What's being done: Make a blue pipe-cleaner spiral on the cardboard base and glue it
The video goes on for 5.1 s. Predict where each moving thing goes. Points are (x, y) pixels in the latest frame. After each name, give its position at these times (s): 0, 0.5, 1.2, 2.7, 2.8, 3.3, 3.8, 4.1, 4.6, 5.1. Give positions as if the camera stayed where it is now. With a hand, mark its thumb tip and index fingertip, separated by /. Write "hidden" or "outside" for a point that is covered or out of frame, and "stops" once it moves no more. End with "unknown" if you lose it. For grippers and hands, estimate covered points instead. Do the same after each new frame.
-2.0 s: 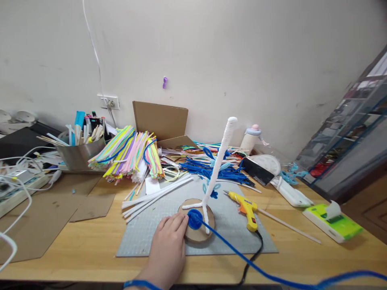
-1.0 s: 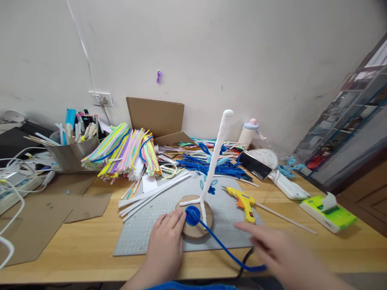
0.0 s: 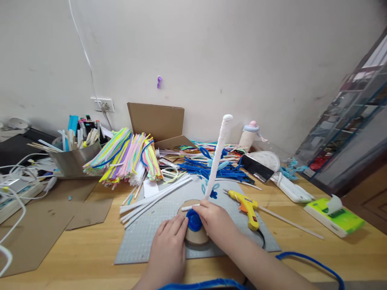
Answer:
left hand: (179, 237)/(191, 218) (178, 238)/(191, 218) (181, 233)/(191, 219) (185, 227)/(192, 215) (184, 225)/(192, 215) (185, 230)/(192, 219) (190, 227)/(198, 219) (192, 226)/(199, 219) (192, 222)/(200, 219) (194, 220)/(202, 215)
right hand: (199, 211)/(190, 212) (197, 211)/(194, 214) (200, 212)/(194, 217) (194, 220)/(193, 217) (194, 220)/(193, 217) (194, 221)/(193, 215) (199, 218)/(193, 214) (208, 219)/(196, 213) (210, 217)/(202, 221) (211, 222)/(200, 222)

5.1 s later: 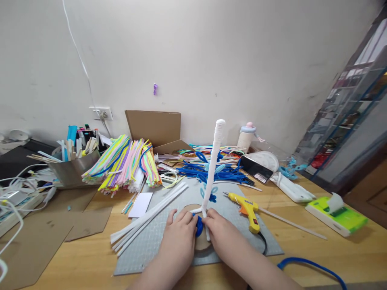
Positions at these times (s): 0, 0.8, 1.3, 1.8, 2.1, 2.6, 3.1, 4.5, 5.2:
left hand: (194, 226)/(202, 220) (196, 227)/(206, 220) (206, 236)/(207, 222) (204, 236)/(205, 224) (203, 237)/(206, 221) (199, 237)/(206, 220) (198, 237)/(205, 221) (190, 244)/(198, 224) (181, 236)/(188, 221)
right hand: (211, 227)/(201, 228) (211, 245)/(200, 246) (210, 268)/(202, 272) (218, 236)/(205, 231) (216, 242)/(201, 230) (212, 250)/(200, 239) (208, 247)/(195, 232) (202, 246)/(194, 234) (201, 249)/(194, 232)

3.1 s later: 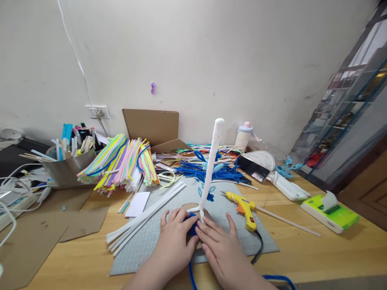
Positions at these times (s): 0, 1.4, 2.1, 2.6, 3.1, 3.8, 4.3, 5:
left hand: (195, 235)/(202, 219) (187, 243)/(195, 223) (178, 235)/(185, 220) (182, 237)/(192, 221) (188, 220)/(196, 216) (191, 221)/(192, 214) (195, 224)/(194, 215) (184, 213)/(192, 208)
right hand: (205, 245)/(192, 230) (199, 244)/(191, 233) (197, 247)/(191, 231) (207, 240)/(197, 227) (204, 231)/(195, 227) stops

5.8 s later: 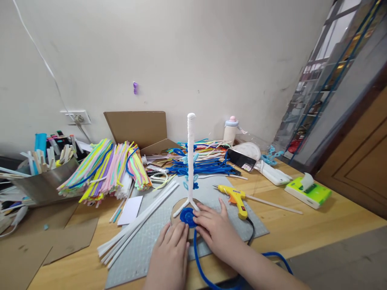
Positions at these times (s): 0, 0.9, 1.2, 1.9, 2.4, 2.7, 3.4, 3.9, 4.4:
left hand: (186, 242)/(192, 226) (195, 241)/(196, 224) (209, 252)/(197, 226) (184, 235)/(189, 224) (215, 259)/(198, 229) (206, 257)/(193, 227) (186, 218)/(187, 218) (185, 216)/(185, 219) (180, 206)/(180, 214)

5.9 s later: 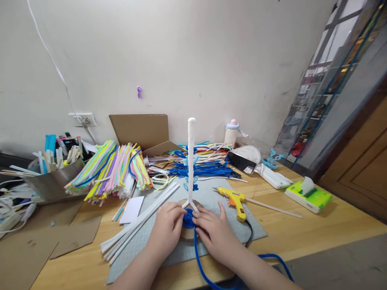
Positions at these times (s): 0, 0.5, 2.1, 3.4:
blue pipe-cleaner spiral with long tail: (189, 218) (188, 216) (191, 209) (191, 212)
round cardboard base with white stem: (189, 220) (188, 218) (191, 212) (192, 216)
left hand: (182, 213)/(189, 216) (179, 236)/(195, 225) (193, 230)/(173, 191) unknown
right hand: (199, 229)/(189, 224) (198, 229)/(189, 223) (206, 222)/(203, 182) outside

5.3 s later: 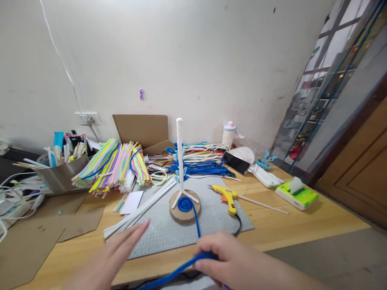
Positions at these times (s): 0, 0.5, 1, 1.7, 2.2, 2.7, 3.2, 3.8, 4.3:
yellow hot glue gun: (227, 197) (227, 197) (227, 197) (226, 194) (226, 188) (237, 172) (211, 201) (206, 202) (206, 202)
right hand: (197, 262)/(199, 270) (195, 224)/(185, 219) (198, 222)/(188, 210) (225, 196)/(234, 206) (225, 191)/(229, 201) (229, 181)/(228, 182) (208, 207)/(210, 208) (204, 206)/(210, 211) (204, 207)/(207, 208)

